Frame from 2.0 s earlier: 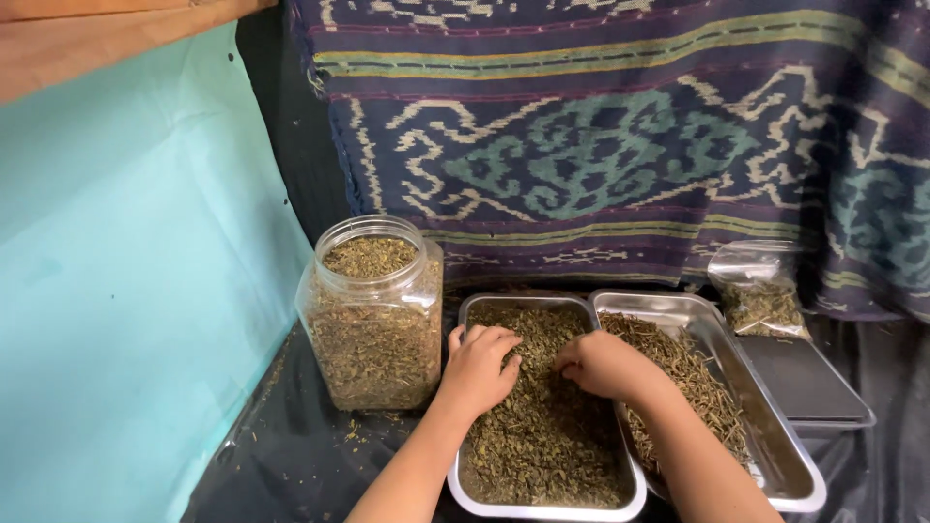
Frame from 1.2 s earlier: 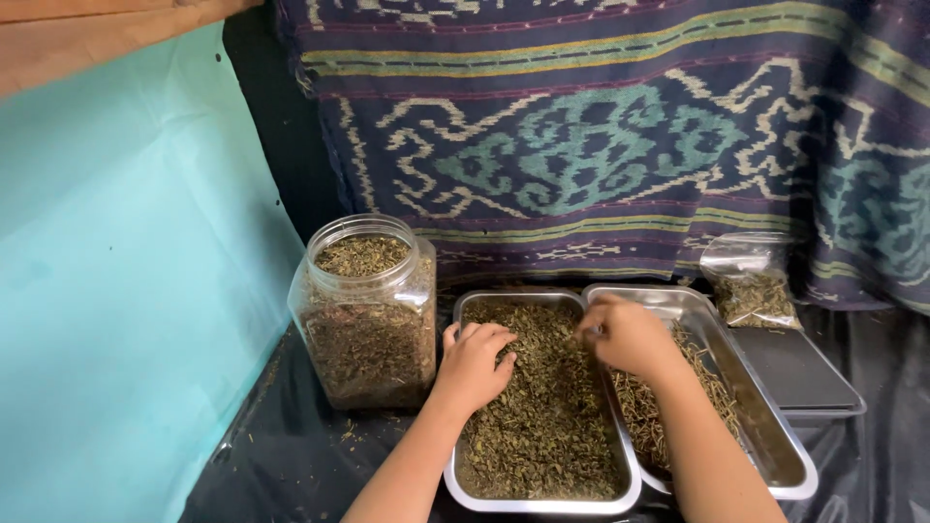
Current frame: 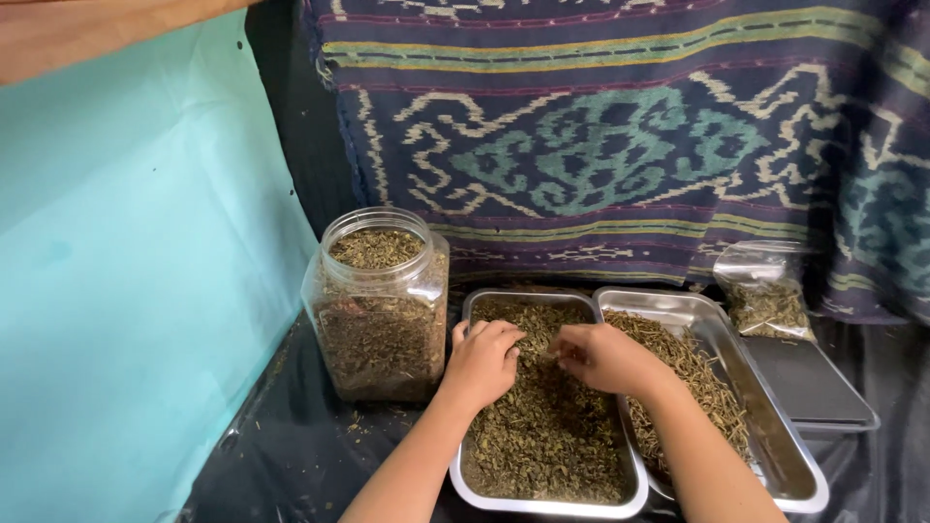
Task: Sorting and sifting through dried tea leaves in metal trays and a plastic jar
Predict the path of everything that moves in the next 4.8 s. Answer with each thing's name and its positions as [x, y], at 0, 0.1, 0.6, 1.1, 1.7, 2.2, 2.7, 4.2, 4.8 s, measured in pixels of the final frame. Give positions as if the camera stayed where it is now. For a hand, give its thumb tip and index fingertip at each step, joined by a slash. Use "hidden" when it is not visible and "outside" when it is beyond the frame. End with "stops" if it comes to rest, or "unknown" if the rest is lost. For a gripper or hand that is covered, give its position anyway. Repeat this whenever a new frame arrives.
left hand: [515, 349]/[520, 339] [515, 348]/[520, 338] [511, 348]/[520, 338] [497, 349]/[517, 332] [504, 347]/[517, 334] [501, 356]/[515, 341] [502, 353]/[515, 329] [524, 383]/[529, 326] [532, 388]/[534, 326]
right hand: [562, 367]/[559, 362] [558, 363]/[554, 362] [598, 343]/[599, 322] [532, 388]/[530, 388] [558, 358]/[555, 356] [560, 361]/[557, 359] [575, 353]/[564, 350] [553, 374]/[541, 361] [585, 352]/[580, 353]

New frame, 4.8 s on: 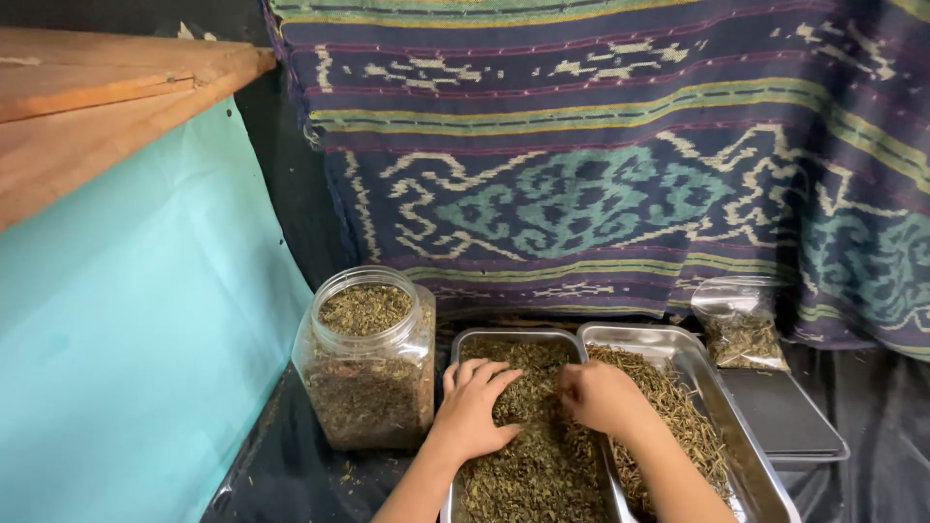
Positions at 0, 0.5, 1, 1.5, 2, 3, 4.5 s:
left hand: [519, 433]/[520, 371] [490, 403]/[514, 376] [488, 401]/[502, 377] [498, 398]/[513, 385] [489, 400]/[511, 385] [496, 403]/[509, 384] [488, 422]/[510, 386]
right hand: [569, 395]/[566, 395] [560, 390]/[547, 388] [563, 393]/[547, 386] [560, 397]/[556, 396] [600, 369]/[603, 336] [576, 381]/[569, 374] [562, 396]/[564, 394]

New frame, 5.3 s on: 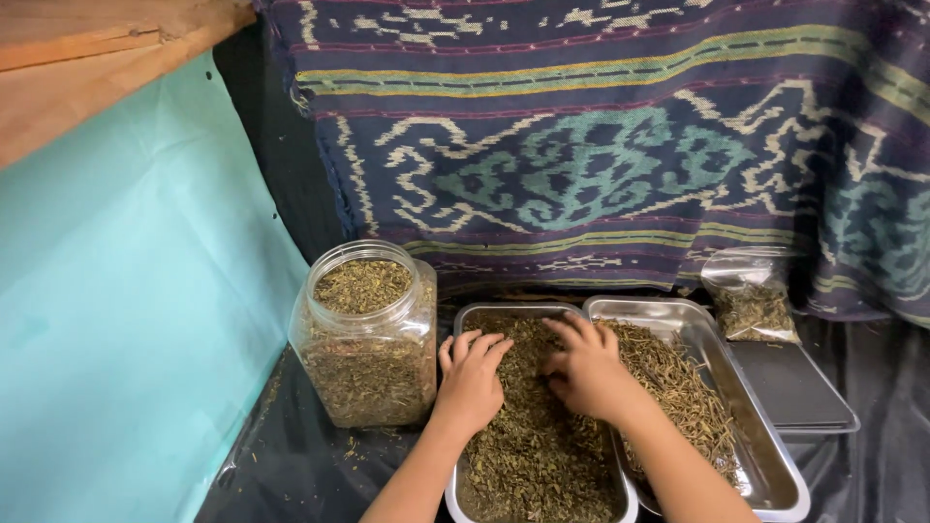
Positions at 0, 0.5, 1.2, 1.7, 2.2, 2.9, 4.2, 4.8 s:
left hand: [487, 373]/[509, 341] [484, 391]/[511, 347] [506, 389]/[506, 353] [501, 381]/[510, 354] [491, 387]/[509, 376] [506, 394]/[506, 397] [504, 378]/[513, 368] [501, 374]/[510, 364]
right hand: [553, 391]/[541, 387] [532, 391]/[524, 375] [522, 395]/[518, 387] [549, 385]/[550, 375] [543, 396]/[531, 380] [557, 382]/[560, 375] [557, 372]/[558, 367] [591, 379]/[563, 361]

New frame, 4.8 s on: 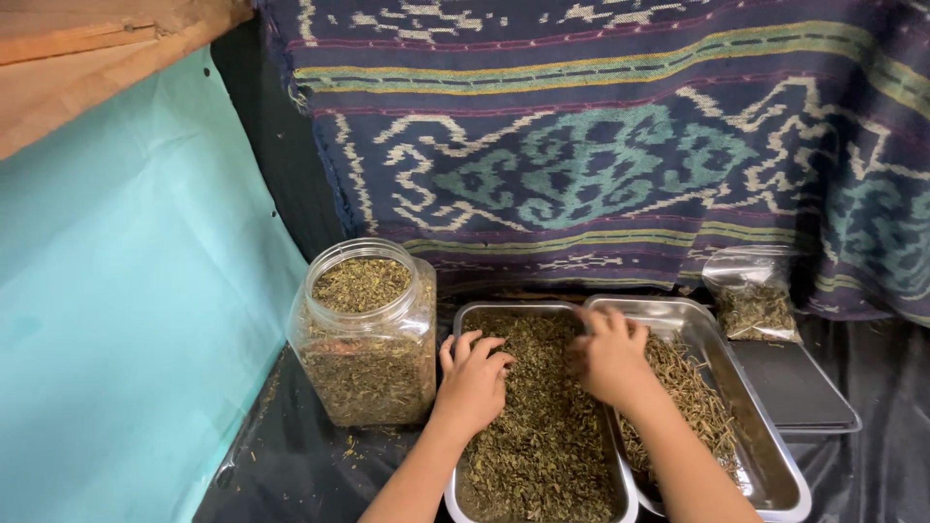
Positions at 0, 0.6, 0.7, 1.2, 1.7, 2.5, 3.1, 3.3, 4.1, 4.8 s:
thin dried tea stem: hidden hidden hidden hidden hidden hidden [555, 363] [576, 346] hidden hidden
left hand: [500, 373]/[510, 363] [498, 375]/[498, 371] [500, 386]/[509, 374] [488, 378]/[509, 348] [498, 375]/[510, 354] [498, 376]/[496, 347] [498, 376]/[498, 344] [499, 376]/[501, 343] [519, 355]/[492, 329] [549, 386]/[553, 391]
right hand: [590, 378]/[563, 359] [578, 406]/[570, 389] [566, 415]/[563, 399] [556, 385]/[540, 370] [560, 367]/[557, 361] [559, 388]/[548, 370] [560, 368]/[553, 360] [580, 354]/[569, 342] [615, 359]/[612, 355] [607, 353]/[604, 349]

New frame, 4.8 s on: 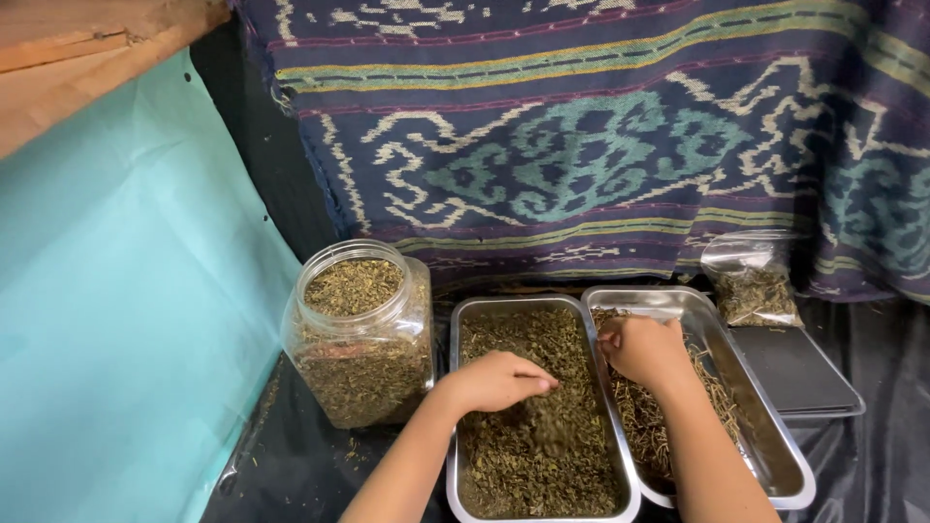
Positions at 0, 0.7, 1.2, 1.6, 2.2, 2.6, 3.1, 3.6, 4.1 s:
left hand: [547, 382]/[553, 386] [504, 362]/[516, 344] [494, 365]/[514, 337] [496, 390]/[509, 342] [547, 407]/[522, 343] [511, 376]/[509, 341] [498, 376]/[511, 347] [508, 381]/[510, 353] [509, 383]/[508, 372]
right hand: [607, 345]/[604, 341] [551, 369]/[558, 346] [536, 368]/[523, 324] [577, 383]/[572, 388] [546, 377]/[541, 364] [555, 379]/[554, 372] [554, 393]/[539, 378] [548, 394]/[546, 381] [592, 318]/[602, 323]

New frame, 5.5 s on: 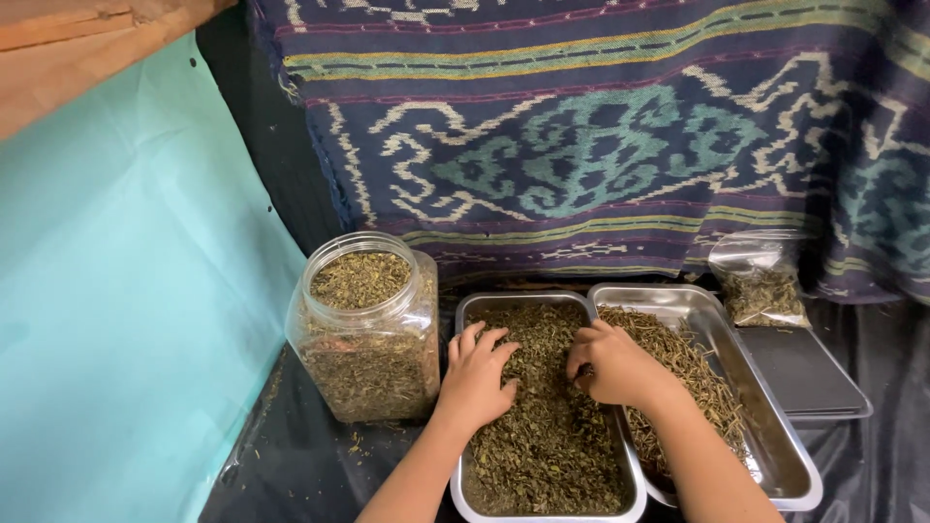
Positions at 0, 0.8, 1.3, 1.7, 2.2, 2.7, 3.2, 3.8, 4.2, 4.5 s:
right hand: [578, 383]/[576, 377] [572, 361]/[577, 353] [573, 355]/[567, 352] [565, 368]/[571, 358] [574, 357]/[567, 354] [624, 339]/[634, 305] [562, 389]/[558, 385] [544, 381]/[546, 376] [559, 366]/[554, 350] [626, 336]/[626, 316]

